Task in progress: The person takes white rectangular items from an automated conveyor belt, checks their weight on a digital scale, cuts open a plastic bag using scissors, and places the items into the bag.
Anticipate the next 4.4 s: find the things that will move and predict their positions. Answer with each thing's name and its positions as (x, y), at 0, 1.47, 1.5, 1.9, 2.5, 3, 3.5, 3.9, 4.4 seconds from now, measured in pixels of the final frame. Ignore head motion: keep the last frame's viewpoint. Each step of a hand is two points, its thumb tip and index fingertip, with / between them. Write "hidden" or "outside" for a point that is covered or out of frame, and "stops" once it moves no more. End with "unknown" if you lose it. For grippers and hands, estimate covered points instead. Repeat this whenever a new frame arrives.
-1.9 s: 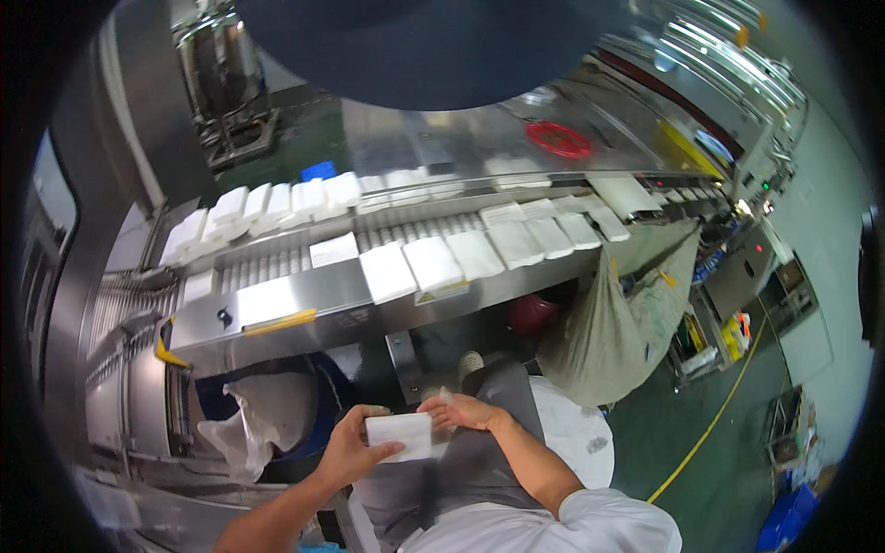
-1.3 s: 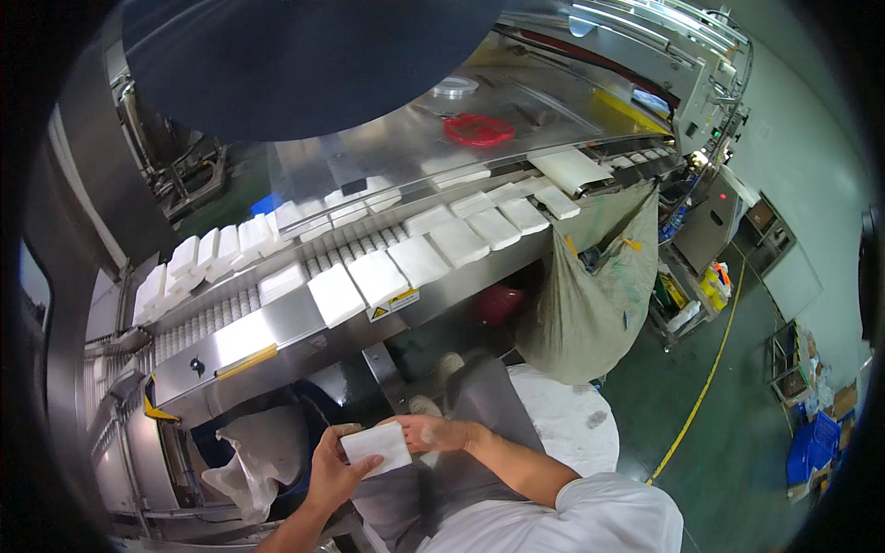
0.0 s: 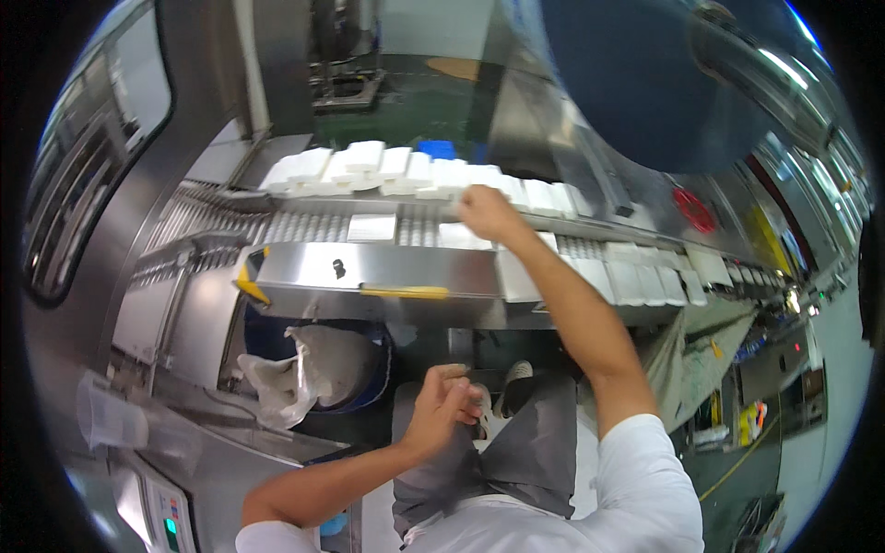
white folded wipe stack: hidden (366, 215) (378, 231) (430, 326) (437, 333) (438, 332) (439, 337) (433, 334) (440, 318)
left hand: (461, 381)/(464, 371) (403, 339)/(415, 328) (388, 335)/(403, 320) (429, 337)/(413, 313) (432, 339)/(417, 318) (430, 338)/(415, 319) (436, 341)/(421, 323) (427, 340)/(410, 314) (427, 335)/(410, 316)
right hand: (459, 207)/(466, 211) (383, 202)/(400, 199) (382, 212)/(399, 208) (438, 314)/(447, 299) (407, 213)/(425, 220) (419, 204)/(418, 209) (417, 194)/(432, 195) (450, 324)/(443, 303) (459, 307)/(452, 294)

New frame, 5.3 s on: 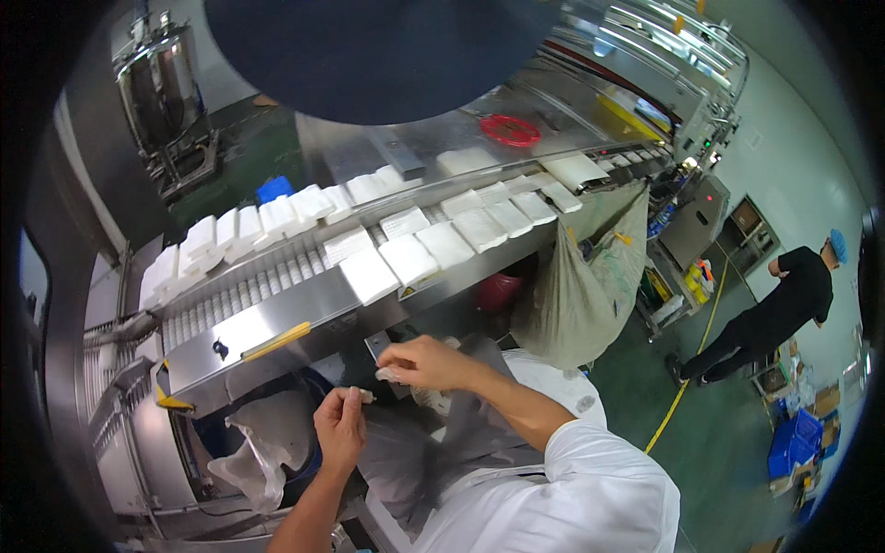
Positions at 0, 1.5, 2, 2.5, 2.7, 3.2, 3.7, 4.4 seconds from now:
left hand: (351, 391)/(366, 403) (390, 432)/(393, 427) (390, 449)/(403, 429) (392, 452)/(407, 437) (391, 454)/(408, 437) (393, 454)/(408, 437) (394, 454)/(406, 439) (403, 456)/(405, 440)
right hand: (387, 374)/(386, 363) (463, 349)/(468, 345) stops

